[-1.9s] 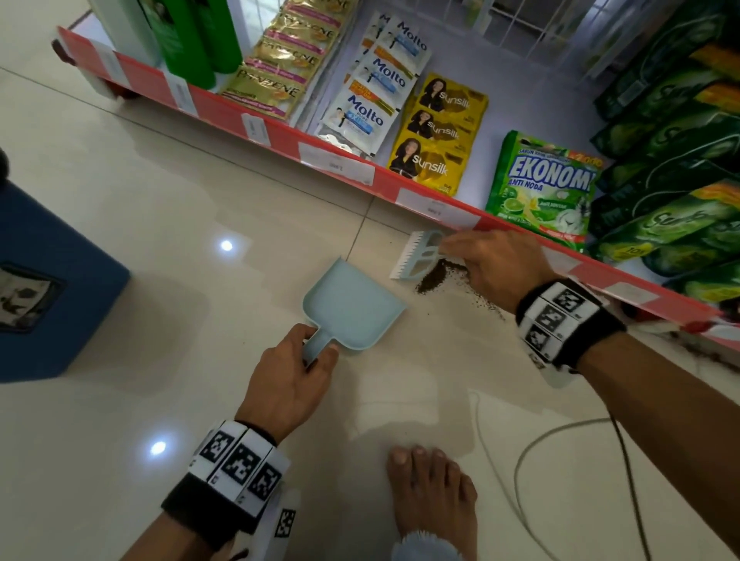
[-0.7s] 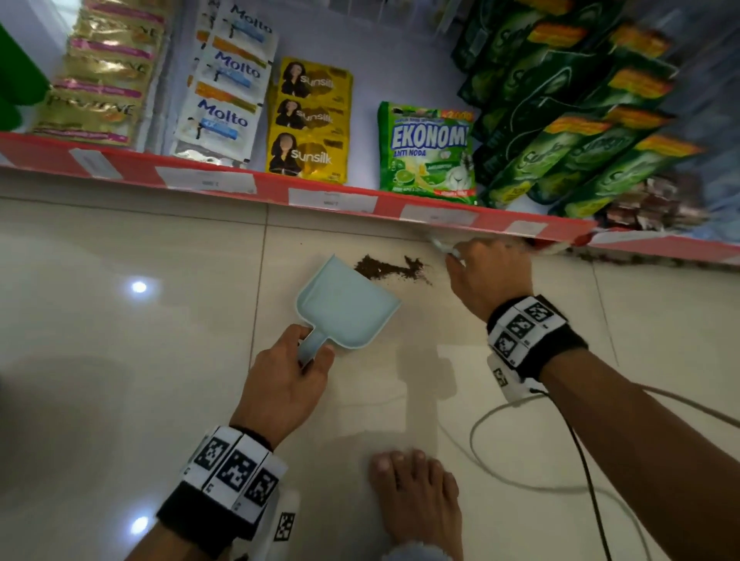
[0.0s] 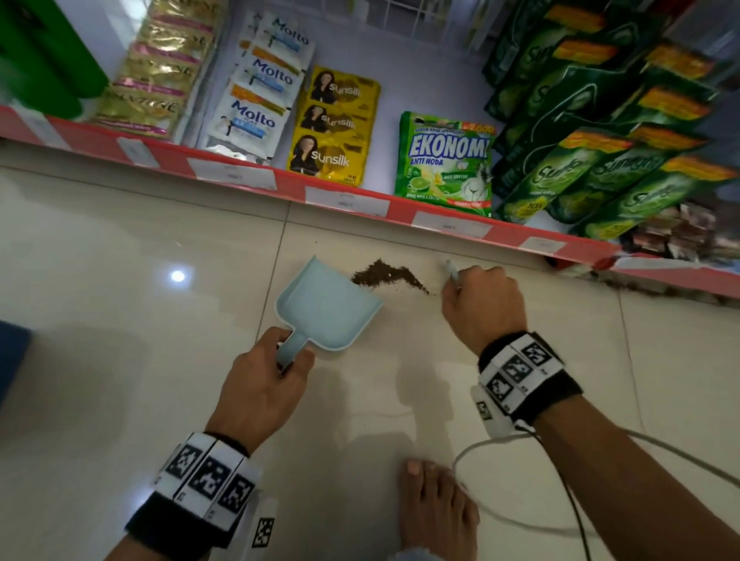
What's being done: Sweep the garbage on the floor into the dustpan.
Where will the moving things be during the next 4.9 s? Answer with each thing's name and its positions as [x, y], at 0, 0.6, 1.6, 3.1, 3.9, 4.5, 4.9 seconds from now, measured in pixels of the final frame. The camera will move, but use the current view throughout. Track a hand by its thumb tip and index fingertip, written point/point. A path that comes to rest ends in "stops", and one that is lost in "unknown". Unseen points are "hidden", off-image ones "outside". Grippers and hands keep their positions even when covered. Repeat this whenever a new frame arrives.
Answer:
light blue dustpan: [326, 308] [307, 328] [295, 346] [302, 353] [313, 348] [321, 343] [327, 333]
small light blue hand brush: [453, 273] [429, 249] [352, 232] [355, 279] [412, 298] [455, 257] [421, 248]
left hand: [307, 345]/[298, 342] [289, 370]/[281, 369] [277, 388]/[270, 389] [278, 392]/[265, 400] [289, 386]/[277, 393] [298, 381]/[287, 384] [306, 370]/[297, 370]
right hand: [451, 279]/[464, 294] [433, 253]/[442, 268] [371, 242]/[373, 246] [375, 262]/[372, 264] [427, 274]/[416, 272] [475, 252]/[471, 250] [443, 268]/[436, 260]

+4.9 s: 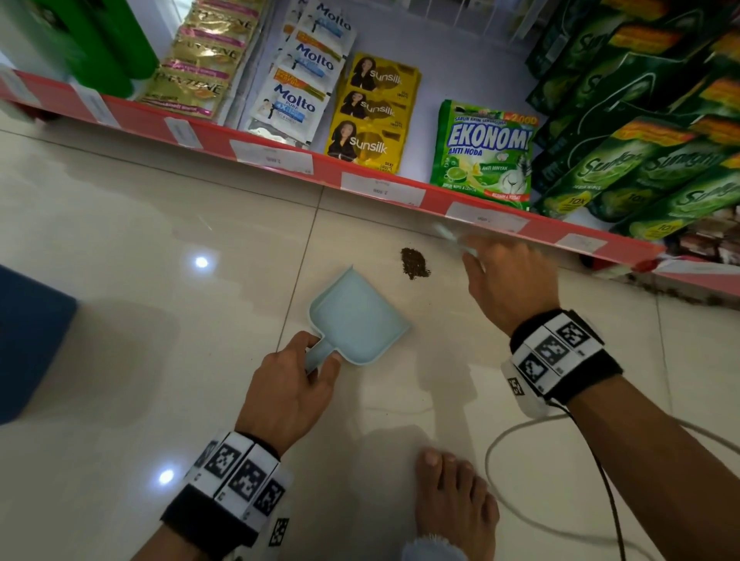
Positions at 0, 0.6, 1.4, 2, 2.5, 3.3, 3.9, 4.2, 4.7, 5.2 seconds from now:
light blue dustpan: [356, 319] [361, 332] [363, 331] [384, 315] [400, 303] [399, 305] [399, 307] [396, 307] [367, 337] [359, 345]
small light blue hand brush: [454, 239] [435, 255] [421, 263] [443, 245] [421, 274] [438, 251] [434, 261] [413, 281] [386, 254] [383, 251]
pile of brown dirt: [414, 263] [413, 266] [416, 272] [421, 268] [408, 281] [400, 288] [399, 289] [396, 292] [365, 320] [356, 328]
left hand: [334, 354]/[325, 354] [340, 364]/[332, 366] [339, 361]/[332, 364] [365, 340]/[352, 364] [383, 327]/[369, 352] [387, 329]/[370, 350] [387, 330]/[371, 351] [384, 328]/[374, 346] [352, 365]/[340, 392] [340, 375]/[326, 405]
right hand: [476, 261]/[470, 253] [454, 258]/[438, 248] [463, 262]/[439, 257] [476, 258]/[461, 252] [440, 274]/[434, 276] [451, 253]/[446, 250] [444, 265]/[436, 264] [432, 274]/[425, 272] [414, 269]/[399, 259] [419, 257]/[401, 245]

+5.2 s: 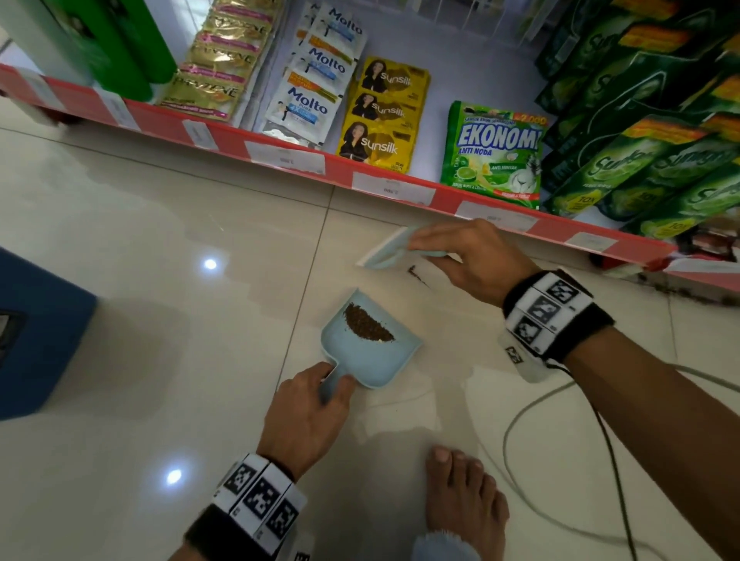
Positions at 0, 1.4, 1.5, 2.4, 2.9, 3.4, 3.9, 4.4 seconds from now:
light blue dustpan: [369, 341] [368, 338] [371, 335] [377, 323] [377, 324] [383, 323] [383, 319] [413, 323]
small light blue hand brush: [393, 249] [456, 255] [465, 240] [458, 268] [433, 236] [454, 260] [468, 283] [469, 285]
pile of brown dirt: [367, 325] [368, 319] [373, 316] [379, 305] [379, 307] [383, 307] [383, 303] [412, 308]
left hand: [350, 371]/[337, 400] [346, 371]/[328, 397] [350, 367]/[332, 393] [359, 352]/[338, 377] [357, 355]/[337, 379] [363, 352]/[342, 376] [365, 345]/[347, 370] [400, 342]/[379, 366]
right hand: [428, 255]/[410, 243] [491, 239]/[502, 252] [494, 237]/[505, 253] [470, 279]/[477, 292] [461, 249]/[450, 248] [487, 277]/[468, 263] [516, 294]/[490, 279] [479, 294]/[484, 305]

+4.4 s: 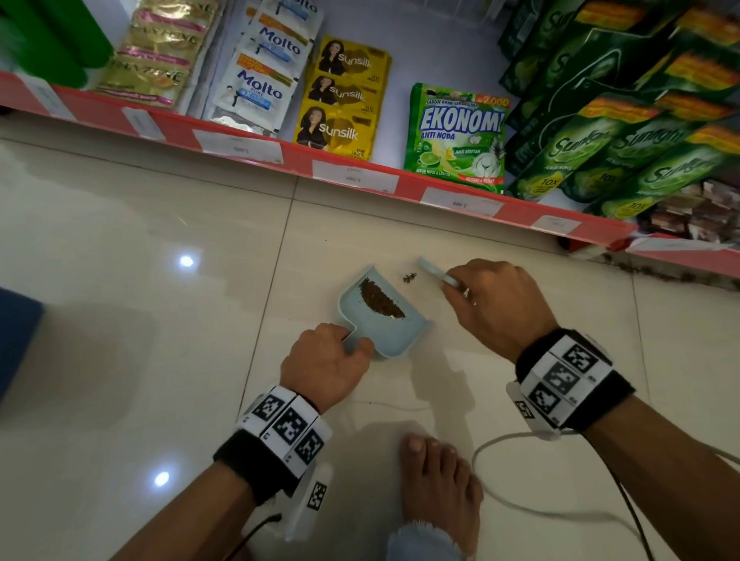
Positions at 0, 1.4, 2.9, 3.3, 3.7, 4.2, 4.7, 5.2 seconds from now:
light blue dustpan: [382, 315] [378, 318] hidden hidden hidden [355, 331] [350, 333] [349, 335]
small light blue hand brush: [437, 273] [403, 293] [394, 284] [389, 305] [383, 294] [380, 297] [382, 285] [375, 310]
pile of brown dirt: [380, 300] [375, 304] hidden hidden hidden [354, 316] [351, 319] [349, 319]
right hand: [446, 282]/[452, 292] [420, 278]/[428, 292] [409, 282]/[423, 299] [402, 289]/[412, 304] [399, 282]/[412, 296] [396, 289]/[409, 306] [399, 283]/[411, 297] [385, 299]/[398, 313]

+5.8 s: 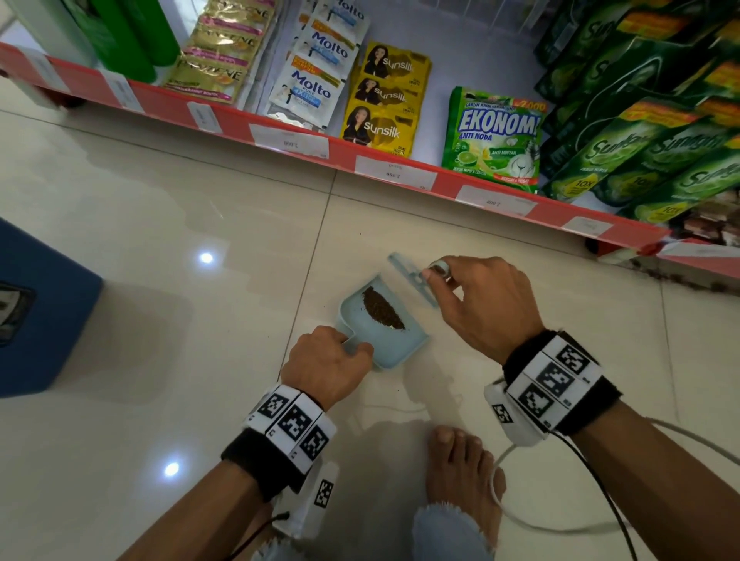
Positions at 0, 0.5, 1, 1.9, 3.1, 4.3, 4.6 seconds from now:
light blue dustpan: [382, 323] [382, 324] [443, 313] [660, 333] outside outside [733, 335]
small light blue hand brush: [415, 279] [401, 302] [486, 286] outside outside outside outside
pile of brown dirt: [382, 309] [385, 311] [448, 299] [673, 321] outside outside outside
scattered brown dirt: hidden hidden hidden [683, 284] [683, 284] [683, 284] outside
left hand: [368, 342]/[345, 364] [372, 345]/[350, 370] [422, 336]/[396, 359] [634, 341]/[597, 347] outside [737, 347]/[690, 356] [716, 347]/[687, 359]
right hand: [431, 271]/[438, 287] [418, 302]/[420, 318] [514, 286]/[504, 292] outside outside outside outside

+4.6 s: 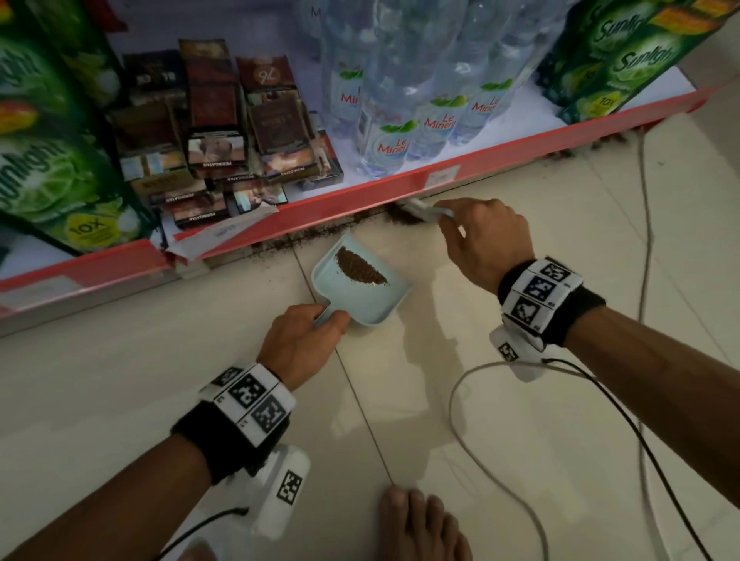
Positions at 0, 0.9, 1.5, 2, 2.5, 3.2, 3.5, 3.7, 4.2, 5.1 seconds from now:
light blue dustpan: [358, 281] [342, 294] [331, 300] [326, 302] [313, 309] [294, 323] [295, 330] [293, 341] [276, 357] [275, 364]
small light blue hand brush: [423, 209] [459, 189] [453, 199] [428, 200] [404, 216] [349, 230] [309, 244] [268, 255] [253, 260] [265, 273]
pile of brown dirt: [360, 267] [343, 281] [331, 285] [326, 287] [312, 294] [291, 308] [295, 315] [292, 325] [275, 342] [274, 347]
scattered brown dirt: [393, 215] [345, 243] [345, 243] [345, 243] [345, 243] [317, 246] [267, 252] [266, 256] [287, 275] hidden
left hand: [343, 309]/[333, 333] [326, 324]/[317, 347] [315, 328]/[306, 351] [308, 330]/[300, 354] [296, 339]/[287, 363] [280, 358]/[274, 382] [280, 368]/[273, 389] [277, 378]/[271, 401] [258, 403]/[254, 421] [258, 406]/[253, 430]
right hand: [445, 219]/[439, 214] [464, 196]/[468, 201] [463, 206]/[462, 204] [439, 210]/[442, 212] [420, 227]/[416, 222] [363, 242]/[353, 228] [322, 249]/[304, 235] [323, 259]/[282, 241] [309, 248]/[274, 241] [322, 265]/[281, 256]

